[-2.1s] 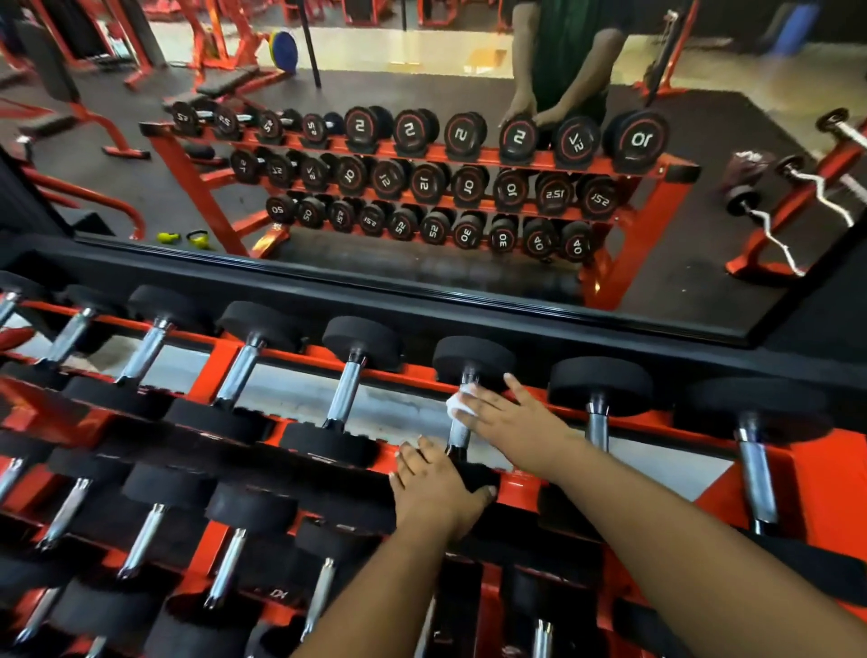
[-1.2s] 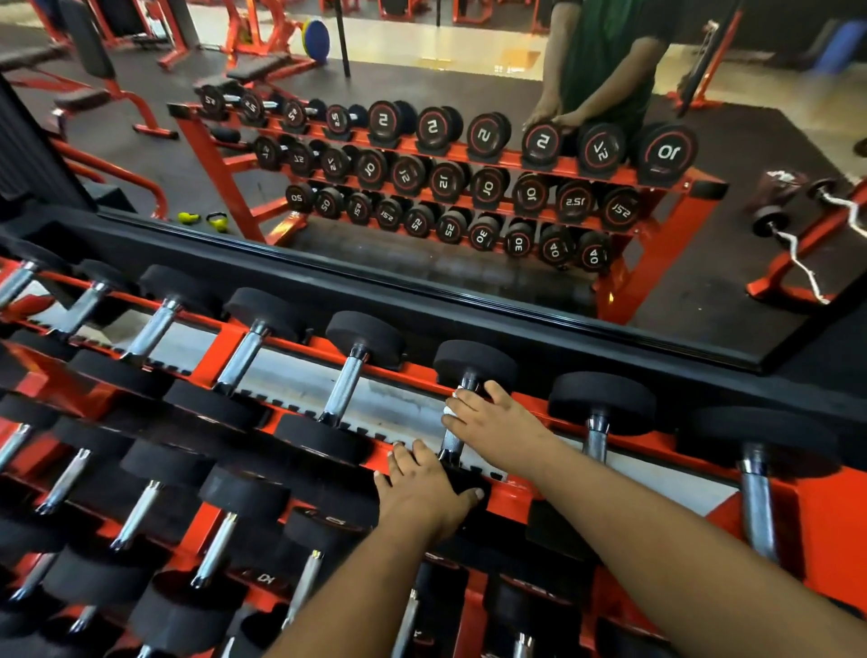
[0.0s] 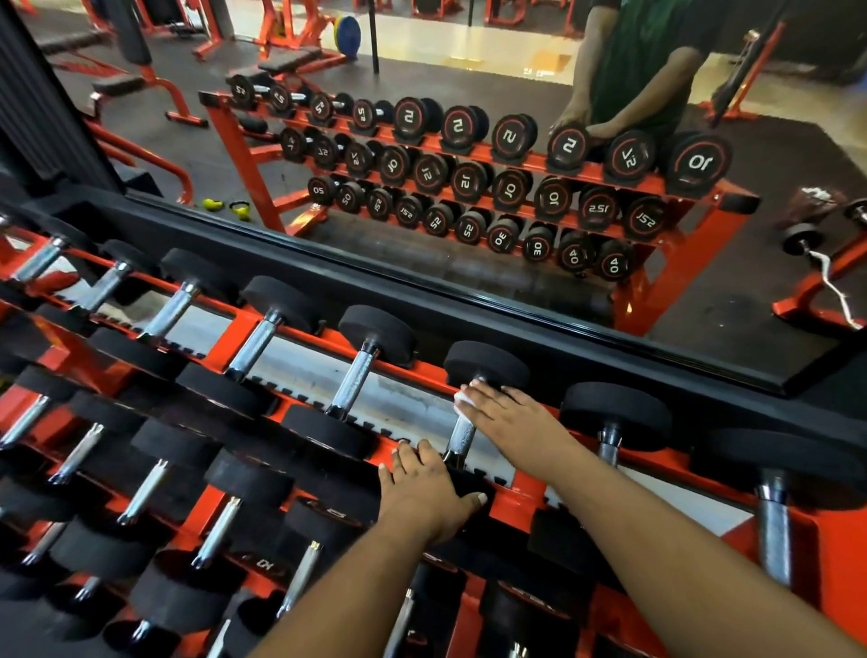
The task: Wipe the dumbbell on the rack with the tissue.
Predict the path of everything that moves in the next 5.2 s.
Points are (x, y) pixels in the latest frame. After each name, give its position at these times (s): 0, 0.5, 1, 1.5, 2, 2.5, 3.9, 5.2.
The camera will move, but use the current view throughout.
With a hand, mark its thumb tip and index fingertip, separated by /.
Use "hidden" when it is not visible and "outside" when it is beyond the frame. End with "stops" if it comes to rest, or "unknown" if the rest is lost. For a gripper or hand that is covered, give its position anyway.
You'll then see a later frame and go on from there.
white tissue: (463, 397) (452, 431) (452, 430) (457, 417) (462, 404) (480, 450) (486, 422) (462, 431)
right hand: (500, 424)/(462, 395) (483, 462)/(447, 429) (491, 453)/(447, 432) (471, 458)/(434, 441) (490, 422)/(455, 402) (498, 464)/(467, 449) (472, 397)/(471, 398) (454, 412)/(443, 423)

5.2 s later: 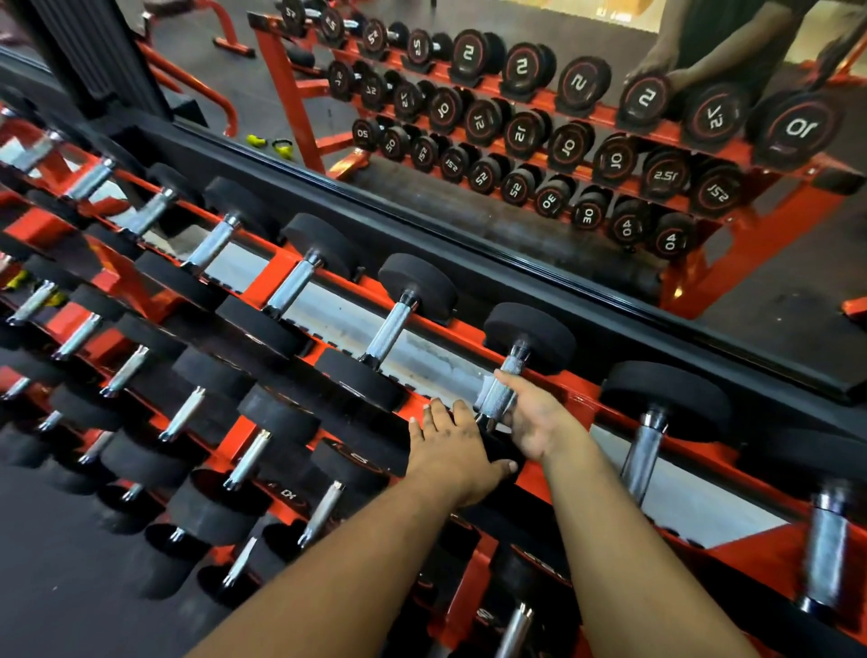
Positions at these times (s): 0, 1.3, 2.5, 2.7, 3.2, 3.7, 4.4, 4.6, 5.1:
white tissue: (497, 396) hidden (689, 512) (690, 515) (645, 494) (613, 482) (631, 453) (619, 475) (620, 480)
left hand: (514, 458)/(452, 393) (517, 457)/(453, 392) (679, 583)/(579, 484) (688, 578)/(577, 488) (684, 578)/(572, 489) (688, 575)/(571, 486) (688, 581)/(571, 485) (682, 573)/(568, 483) (679, 570)/(568, 482)
right hand: (491, 375)/(478, 386) (502, 398)/(485, 376) (693, 523)/(690, 497) (700, 526)/(694, 499) (672, 512)/(641, 487) (666, 518)/(614, 484) (679, 488)/(630, 454) (664, 504)/(621, 471) (662, 471)/(628, 428)

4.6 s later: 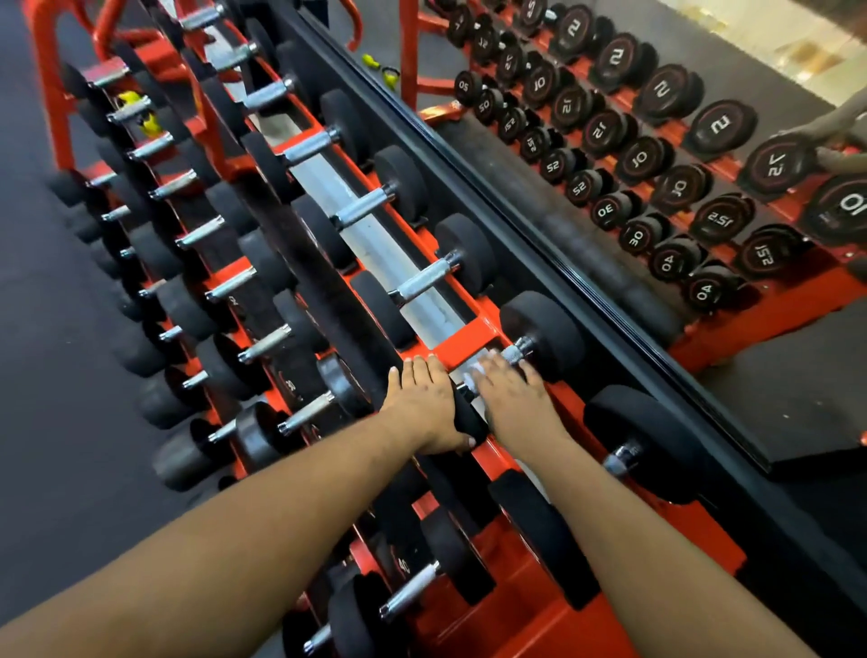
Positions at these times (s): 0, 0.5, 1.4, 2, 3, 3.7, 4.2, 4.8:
white tissue: (475, 373) (474, 377) (472, 383) (493, 358) (510, 370) (512, 363) (504, 379) (490, 405)
right hand: (495, 403)/(482, 375) (510, 384)/(501, 342) (488, 419)/(467, 385) (514, 396)/(499, 362) (510, 357)/(507, 352) (517, 339)/(504, 354) (510, 347)/(494, 355) (483, 407)/(479, 400)

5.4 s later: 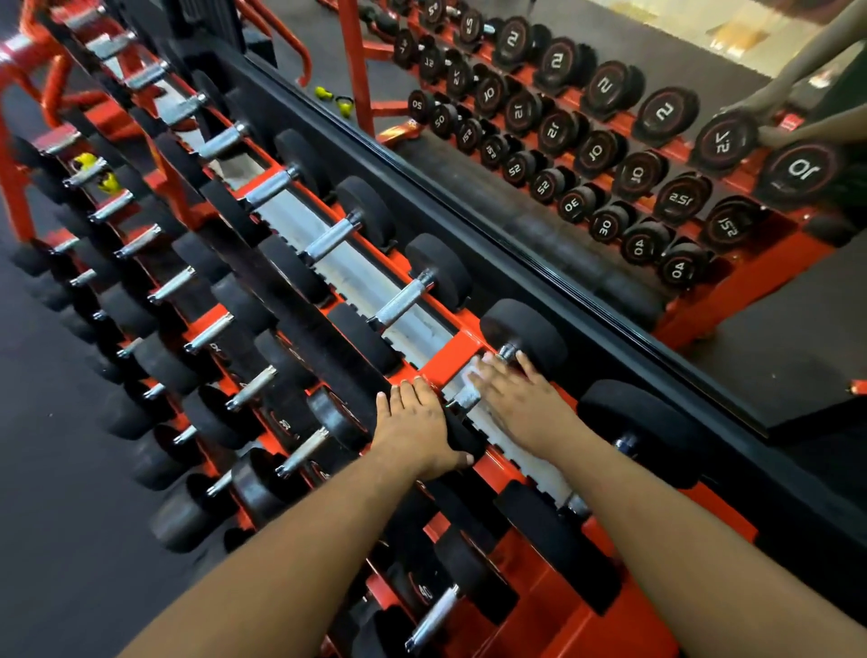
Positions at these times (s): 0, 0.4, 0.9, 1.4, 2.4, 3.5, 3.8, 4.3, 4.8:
white tissue: (475, 369) (467, 381) (456, 397) (490, 424) (563, 481) hidden hidden hidden hidden
left hand: (472, 455)/(414, 373) (471, 457)/(412, 373) (475, 461)/(408, 373) (474, 464)/(409, 375) (628, 576)/(525, 491) (625, 586)/(520, 483) stops
right hand: (499, 410)/(478, 373) (488, 382)/(477, 361) (495, 430)/(465, 395) (485, 411)/(468, 389) (594, 545)/(559, 502) (592, 547)/(561, 494) (612, 515)/(580, 478) (622, 491)/(593, 457) (641, 507)/(594, 470)

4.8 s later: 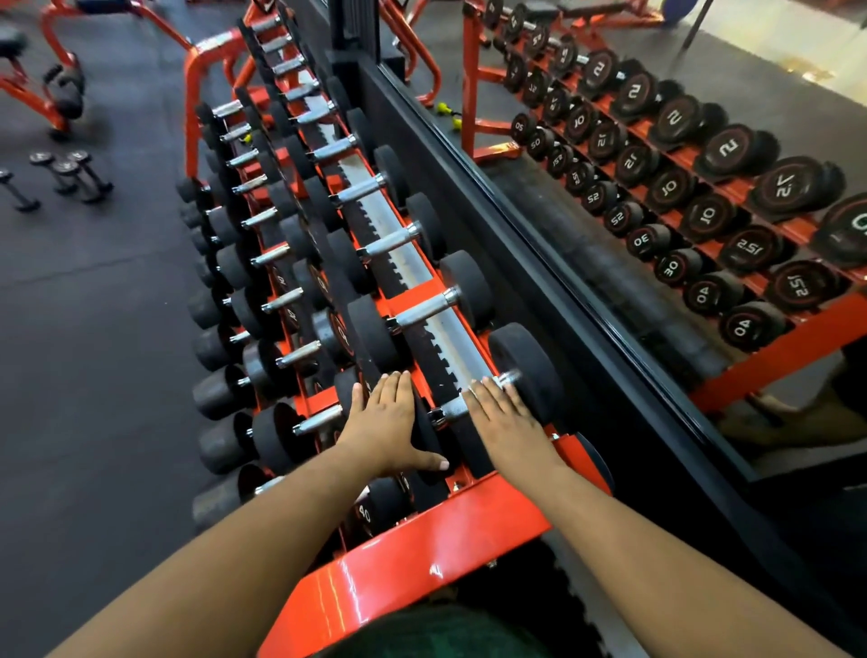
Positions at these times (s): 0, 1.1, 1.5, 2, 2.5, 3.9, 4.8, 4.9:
white tissue: hidden (493, 405) (497, 402) (490, 394) (483, 409) (438, 394) (444, 406) (445, 407)
right hand: (497, 423)/(477, 391) (494, 388)/(492, 383) (500, 380)/(492, 376) (494, 373)/(482, 377) (487, 387)/(474, 386) (450, 399)/(432, 383) (450, 444)/(437, 401) (468, 441)/(444, 415)

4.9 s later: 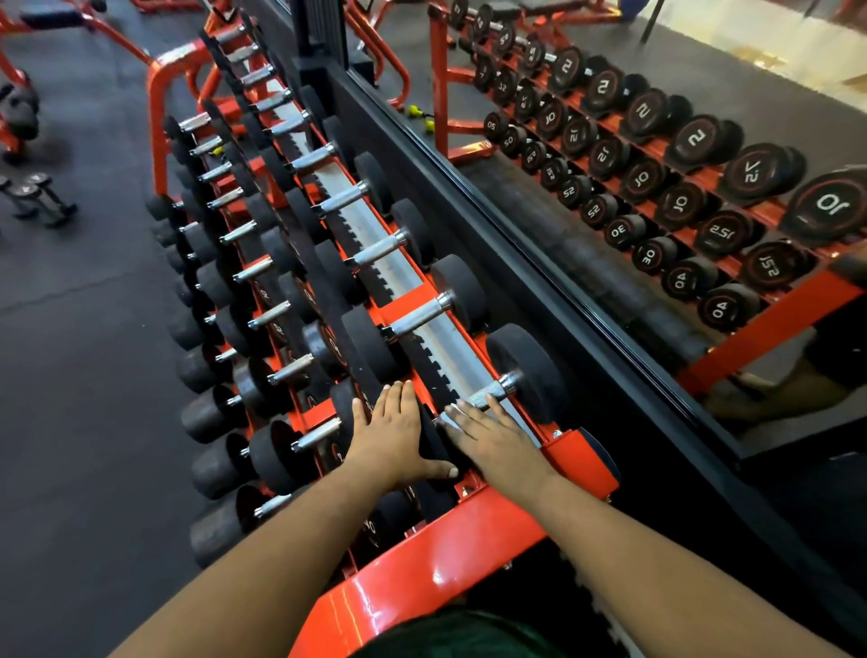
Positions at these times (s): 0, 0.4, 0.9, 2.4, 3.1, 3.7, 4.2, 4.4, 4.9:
white tissue: (448, 414) (468, 433) (490, 394) (463, 426) (359, 602) outside outside outside outside
left hand: (457, 466)/(404, 376) (458, 468)/(404, 376) (458, 468)/(404, 376) (448, 467)/(401, 379) (343, 609)/(339, 612) outside outside outside outside
right hand: (475, 446)/(448, 421) (468, 437)/(463, 425) (487, 379)/(485, 380) (466, 455)/(446, 426) (368, 596)/(366, 582) outside outside outside (19, 630)/(34, 600)

